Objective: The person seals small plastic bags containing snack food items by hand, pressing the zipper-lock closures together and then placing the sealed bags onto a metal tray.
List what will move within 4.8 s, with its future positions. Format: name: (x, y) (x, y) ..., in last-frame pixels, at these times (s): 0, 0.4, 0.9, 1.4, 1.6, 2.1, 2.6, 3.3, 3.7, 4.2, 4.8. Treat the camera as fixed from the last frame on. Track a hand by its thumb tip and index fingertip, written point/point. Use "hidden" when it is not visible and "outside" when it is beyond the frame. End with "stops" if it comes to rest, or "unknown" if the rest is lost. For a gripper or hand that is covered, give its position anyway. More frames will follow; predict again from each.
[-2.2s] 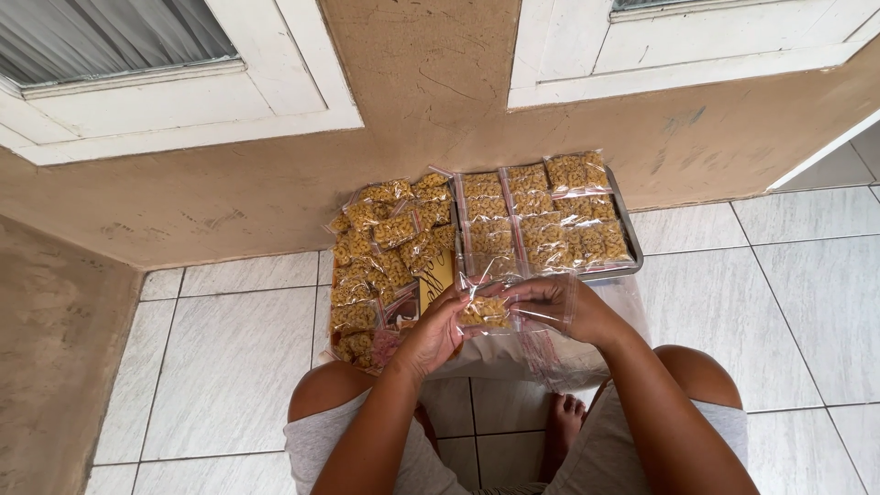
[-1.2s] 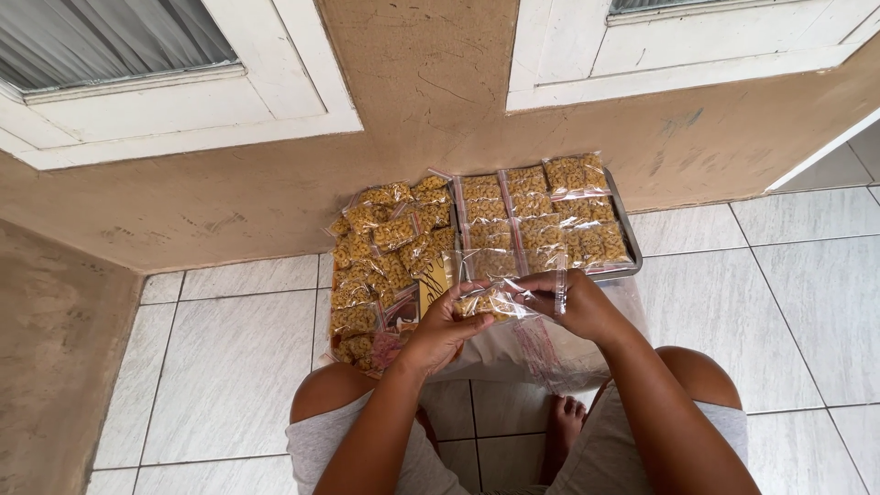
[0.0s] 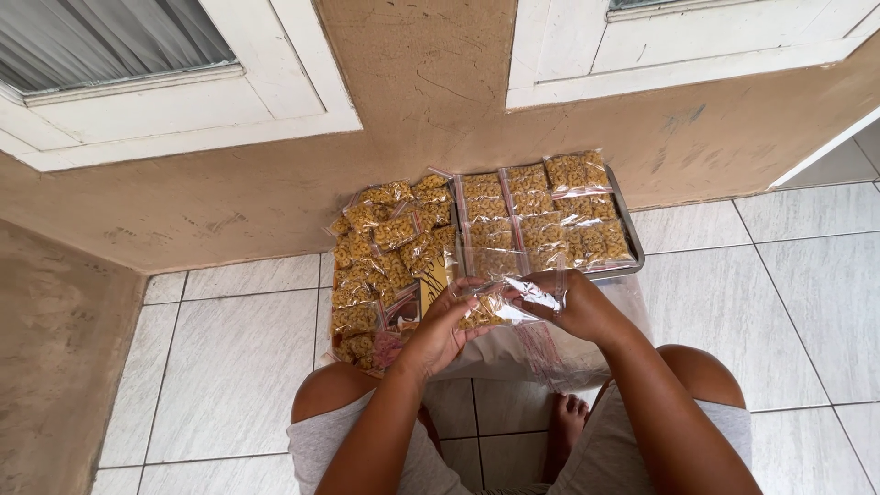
clear plastic bag with snack packets: (500, 292) (503, 293) (499, 290) (496, 293) (496, 290) (491, 292) (487, 290) (479, 284) (424, 245) (352, 227) (327, 232)
left hand: (478, 298)/(481, 280) (488, 316)/(484, 289) (480, 309)/(484, 289) (477, 308)/(478, 284) (482, 305)/(482, 285) (487, 320)/(487, 284) (479, 308)/(475, 281) (483, 310)/(475, 281) (445, 280)/(433, 256) (370, 260)/(353, 240) (340, 266)/(327, 249)
right hand: (527, 306)/(519, 297) (523, 306)/(514, 292) (528, 297)/(514, 283) (527, 297)/(517, 284) (524, 297)/(513, 285) (528, 301)/(514, 289) (516, 306)/(508, 301) (531, 294)/(521, 291) (538, 273)/(525, 264) (516, 291)/(504, 282) (458, 303)/(446, 292)

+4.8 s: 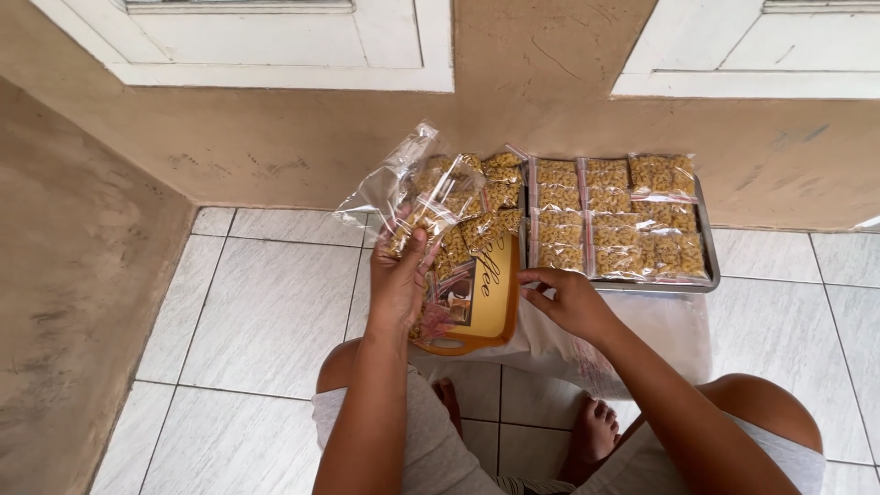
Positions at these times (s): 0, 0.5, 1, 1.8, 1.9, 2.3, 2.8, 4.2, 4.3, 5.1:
clear plastic bag with snack packets: (413, 195) (408, 189) (414, 188) (445, 199) (453, 201) (474, 208) (507, 232) (548, 269) (543, 271) (552, 281)
small zip bag of yellow snacks: (452, 250) (453, 255) (473, 245) (575, 241) (583, 242) (631, 241) (639, 243) (607, 264) (611, 264) (581, 274)
left hand: (422, 233)/(407, 213) (404, 226)/(400, 221) (411, 226)/(405, 218) (444, 226)/(424, 227) (452, 228)/(438, 219) (469, 243)/(465, 233) (482, 244)/(490, 244) (515, 271)/(531, 266) (514, 269)/(521, 265) (521, 274)/(531, 267)
right hand: (529, 293)/(517, 279) (450, 282)/(464, 259) (484, 258)/(481, 257) (586, 244)/(591, 238) (589, 244)/(604, 216) (631, 251)/(636, 237) (656, 241)/(654, 242) (645, 252)/(629, 252) (646, 255)/(632, 256) (615, 277)/(616, 260)

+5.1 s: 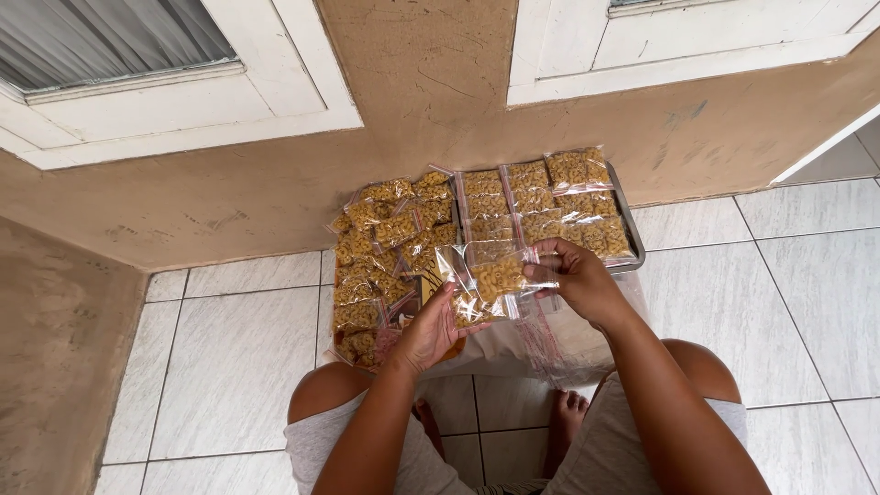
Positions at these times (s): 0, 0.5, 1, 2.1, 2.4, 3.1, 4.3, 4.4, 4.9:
clear plastic bag with snack packets: (478, 286) (483, 289) (485, 292) stops
small zip bag of yellow snacks: (500, 275) (489, 279) (482, 287) (475, 291) (474, 294) stops
left hand: (448, 285)/(463, 276) (443, 282)/(465, 280) (440, 277)/(471, 275) (478, 313)/(475, 295) (473, 314)/(469, 294) (478, 299)/(463, 327) (473, 305)/(476, 309) (467, 301)/(473, 302) (472, 302)/(473, 301)
right hand: (528, 272)/(529, 256) (524, 284)/(524, 234) (518, 289)/(520, 226) (511, 299)/(506, 236) (509, 299)/(505, 237) (507, 300)/(507, 233) (516, 291)/(518, 228) stops

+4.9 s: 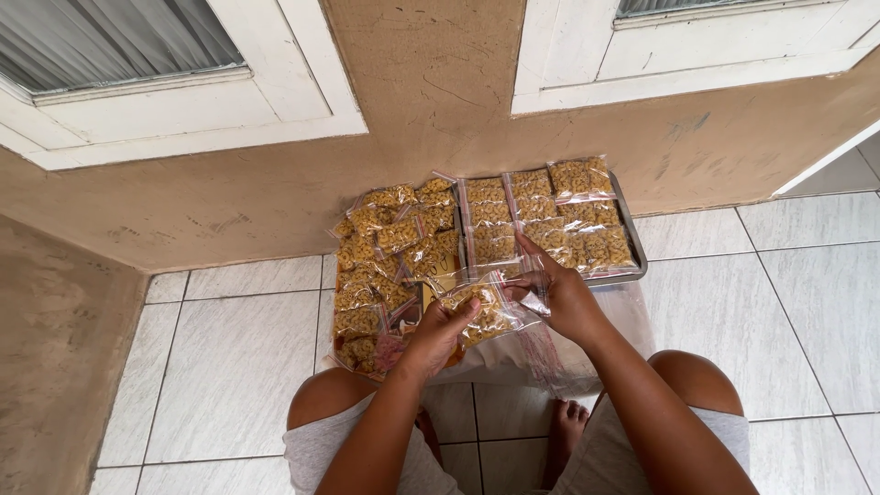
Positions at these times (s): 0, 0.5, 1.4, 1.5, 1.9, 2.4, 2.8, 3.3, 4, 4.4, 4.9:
clear plastic bag with snack packets: (485, 302) (487, 297) (484, 300) (484, 300) (484, 299) (482, 299) (486, 295) (482, 295) (417, 248) (357, 243) (341, 245)
small zip bag of yellow snacks: (476, 304) (481, 304) (482, 310) (482, 310) (480, 307) (481, 305) (482, 303) (479, 300) (416, 256) (360, 250) (343, 252)
left hand: (473, 305)/(475, 305) (464, 299)/(460, 286) (480, 300)/(469, 315) (481, 299)/(466, 313) (476, 298)/(474, 297) (468, 298)/(468, 290) (475, 302)/(474, 291) (461, 297)/(463, 295) (406, 273)/(402, 273) (345, 260)/(339, 277) (324, 276)/(326, 268)
right hand: (514, 291)/(520, 229) (522, 287)/(521, 276) (517, 301)/(500, 291) (515, 302)/(501, 292) (512, 301)/(496, 290) (510, 300)/(496, 286) (515, 293)/(500, 282) (519, 294)/(502, 280) (517, 271)/(508, 251) (469, 304)/(461, 281) (416, 323)/(408, 305)

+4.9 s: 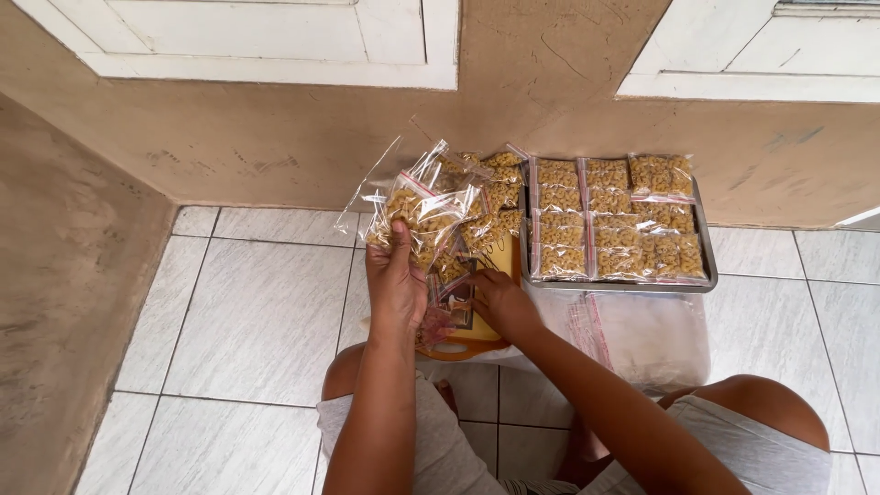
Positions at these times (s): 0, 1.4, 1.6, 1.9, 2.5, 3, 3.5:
clear plastic bag with snack packets: (415, 206) (429, 204) (434, 204) (456, 215) (487, 225) (506, 235) (523, 256)
small zip bag of yellow snacks: (417, 214) (431, 214) (435, 214) (461, 222) (494, 234) (512, 247) (528, 268)
small zip bag of yellow snacks: (452, 271) (493, 267) (512, 261) (582, 253) (617, 251) (624, 246) (653, 244)
left hand: (394, 237)/(394, 229) (411, 226)/(405, 218) (414, 228)/(408, 221) (442, 229)/(432, 247) (472, 248)/(463, 254) (492, 250)/(481, 255) (500, 265)/(485, 271)
right hand: (473, 300)/(466, 280) (487, 274)/(506, 244) (500, 272)/(518, 234) (588, 246)/(589, 249) (605, 272)/(615, 258) (618, 264)/(619, 251) (669, 243)/(663, 237)

